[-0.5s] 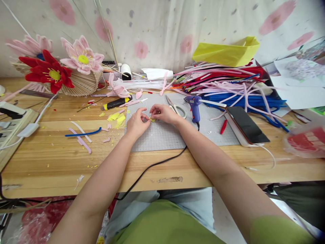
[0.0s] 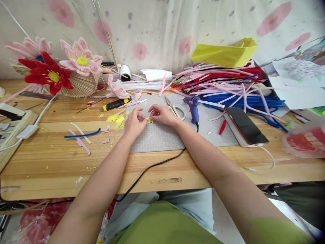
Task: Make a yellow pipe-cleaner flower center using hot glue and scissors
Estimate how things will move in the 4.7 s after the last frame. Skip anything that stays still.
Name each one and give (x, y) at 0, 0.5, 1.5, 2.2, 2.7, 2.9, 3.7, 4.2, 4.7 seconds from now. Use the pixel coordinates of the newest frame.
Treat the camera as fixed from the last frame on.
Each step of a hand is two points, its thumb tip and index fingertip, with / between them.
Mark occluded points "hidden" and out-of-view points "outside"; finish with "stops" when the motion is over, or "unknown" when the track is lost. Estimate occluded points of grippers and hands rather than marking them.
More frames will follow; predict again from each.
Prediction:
left hand: (145, 120)/(143, 110) (145, 121)/(147, 109) (141, 122)/(145, 106) (139, 122)/(142, 103) (136, 121)/(138, 103) (133, 119)/(133, 100) (146, 123)/(147, 109) stops
right hand: (151, 119)/(150, 114) (152, 119)/(149, 112) (155, 113)/(154, 108) (159, 116)/(151, 111) (159, 117)/(149, 113) stops

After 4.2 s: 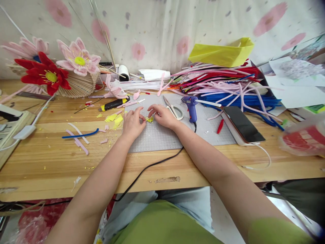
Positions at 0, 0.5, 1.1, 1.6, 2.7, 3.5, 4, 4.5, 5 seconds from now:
left hand: (144, 121)/(144, 108) (145, 121)/(146, 108) (146, 123)/(147, 109) (145, 122)/(145, 109) (131, 118)/(129, 102) (152, 123)/(149, 108) (148, 114)/(140, 106) (141, 117)/(137, 100) (141, 123)/(148, 104)
right hand: (158, 116)/(147, 112) (158, 117)/(148, 113) (158, 117)/(148, 112) (159, 115)/(149, 111) (160, 113)/(152, 108) (154, 119)/(150, 111) (151, 118)/(152, 109) (155, 118)/(155, 110) (153, 120)/(153, 113)

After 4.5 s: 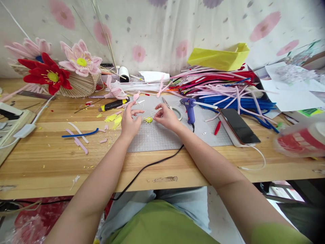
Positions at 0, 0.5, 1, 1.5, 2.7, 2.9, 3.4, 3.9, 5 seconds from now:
left hand: (140, 117)/(137, 101) (140, 124)/(148, 105) (141, 124)/(148, 107) (141, 125)/(149, 107) (131, 116)/(129, 102) (133, 115)/(129, 102) (133, 114)/(129, 101) (132, 118)/(134, 99) (139, 123)/(147, 105)
right hand: (154, 119)/(155, 111) (153, 120)/(152, 113) (154, 121)/(152, 114) (158, 121)/(155, 114) (168, 116)/(161, 111) (168, 115)/(161, 110) (163, 112)/(160, 107) (155, 117)/(155, 112) (156, 119)/(156, 115)

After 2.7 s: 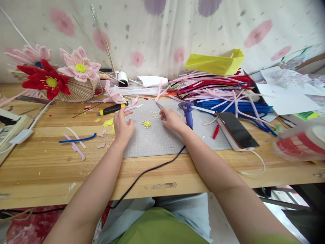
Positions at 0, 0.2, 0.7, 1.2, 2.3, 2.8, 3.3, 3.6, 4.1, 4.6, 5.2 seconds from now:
left hand: (129, 120)/(127, 106) (132, 120)/(128, 107) (131, 118)/(127, 106) (130, 123)/(132, 104) (137, 128)/(145, 110) (137, 129)/(146, 113) (138, 129)/(147, 112) (138, 129)/(148, 112) (138, 129)/(147, 112) (129, 122)/(131, 105) (129, 123)/(131, 104)
right hand: (166, 120)/(159, 116) (166, 119)/(159, 115) (161, 116)/(158, 112) (154, 121)/(153, 116) (154, 123)/(154, 119) (157, 124)/(155, 119) (154, 127)/(153, 121) (152, 127)/(151, 121) (153, 127)/(152, 121) (158, 119)/(154, 114) (158, 117)/(154, 115)

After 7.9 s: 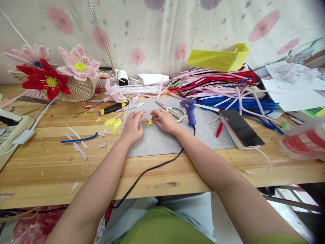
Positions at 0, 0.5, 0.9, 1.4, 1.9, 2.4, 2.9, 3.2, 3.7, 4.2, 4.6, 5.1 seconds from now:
left hand: (138, 127)/(147, 112) (139, 127)/(148, 112) (139, 127)/(148, 111) (139, 127)/(147, 111) (135, 124)/(139, 108) (125, 120)/(119, 107) (135, 119)/(133, 105) (146, 116)/(141, 105) (132, 116)/(124, 108) (133, 118)/(128, 102) (140, 123)/(143, 105) (140, 125)/(145, 107)
right hand: (155, 121)/(150, 116) (155, 120)/(150, 116) (156, 120)/(150, 116) (157, 120)/(151, 115) (161, 117)/(155, 112) (157, 116)/(153, 112) (154, 114)/(153, 108) (150, 112)/(150, 107) (154, 118)/(151, 113) (155, 118)/(151, 112) (155, 118)/(151, 112) (155, 117)/(148, 115)

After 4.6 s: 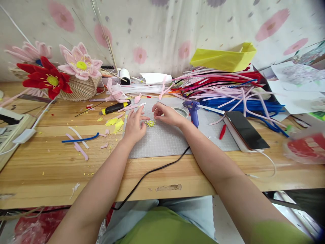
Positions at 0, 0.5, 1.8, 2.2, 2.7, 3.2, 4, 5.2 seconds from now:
left hand: (142, 124)/(146, 105) (142, 126)/(147, 107) (142, 126)/(148, 107) (138, 124)/(138, 108) (140, 122)/(136, 110) (150, 119)/(141, 110) (143, 116)/(137, 110) (147, 119)/(147, 107)
right hand: (157, 118)/(153, 112) (157, 118)/(151, 115) (159, 116)/(152, 113) (162, 116)/(156, 112) (161, 113)/(158, 108) (148, 117)/(149, 111) (151, 115)/(151, 111) (158, 112)/(154, 107)

